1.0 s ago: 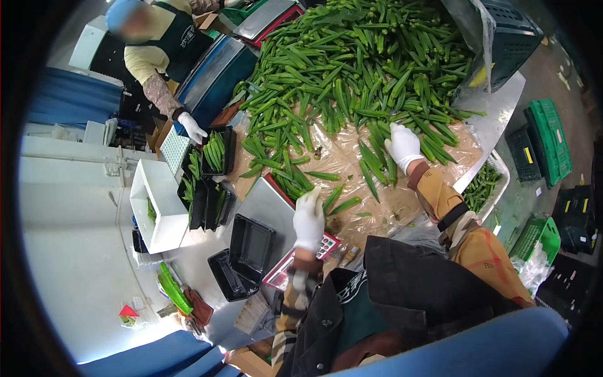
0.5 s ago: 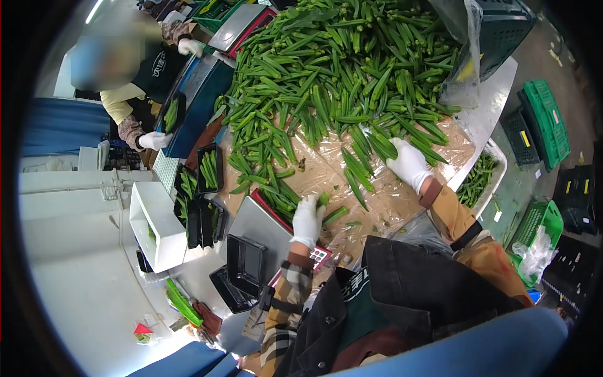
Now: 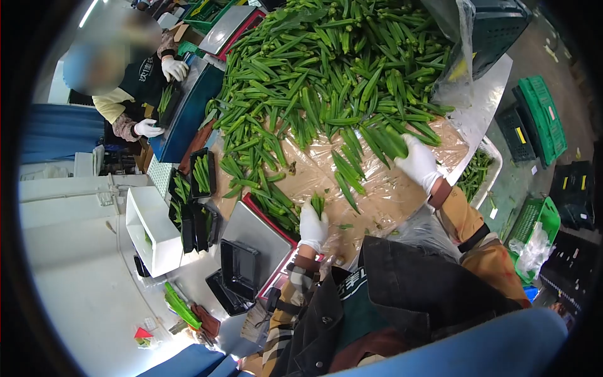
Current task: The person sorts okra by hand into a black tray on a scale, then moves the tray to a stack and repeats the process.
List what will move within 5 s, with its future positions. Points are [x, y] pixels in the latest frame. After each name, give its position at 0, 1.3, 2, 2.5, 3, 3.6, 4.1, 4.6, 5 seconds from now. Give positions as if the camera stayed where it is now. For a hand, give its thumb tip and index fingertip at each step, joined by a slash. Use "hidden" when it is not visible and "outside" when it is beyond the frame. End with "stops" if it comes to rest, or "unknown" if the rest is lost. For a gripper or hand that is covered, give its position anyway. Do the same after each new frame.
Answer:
black plastic tray: [239, 268] [239, 268] [239, 268] [239, 268] [236, 271] [243, 273] [243, 273] [254, 251] [202, 174]
bunch of green okra: [386, 142] [352, 194] [231, 268] [238, 270] [238, 270] [238, 270] [238, 270] [251, 256] [201, 175]
single okra pod: hidden hidden hidden hidden hidden [237, 278] [300, 280] [342, 252] [349, 234]
left hand: [323, 211]/[310, 195] [350, 210]/[341, 188] [208, 270]/[215, 258] [210, 310]/[212, 301] [227, 298]/[220, 294] [242, 285]/[232, 280] [306, 300]/[297, 289] [242, 279]/[242, 273] [207, 203]/[207, 200]
right hand: [396, 161]/[400, 139] [353, 207]/[347, 199] [221, 279]/[227, 273] [370, 210]/[365, 208] [362, 216]/[356, 213] [357, 223]/[352, 221] [290, 280]/[289, 272] [325, 233]/[320, 234] [337, 211]/[331, 210]

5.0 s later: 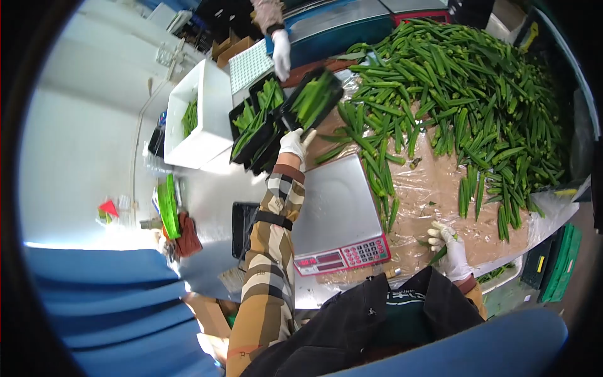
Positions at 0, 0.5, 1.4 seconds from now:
black plastic tray: [244, 229] [244, 229] [265, 233]
single okra pod: [439, 254] [438, 247] [474, 243]
left hand: [300, 129]/[302, 126] [281, 157]/[279, 145] [262, 246]/[261, 243]
right hand: [443, 229]/[435, 224] [444, 228]/[437, 222] [467, 243]/[468, 235]

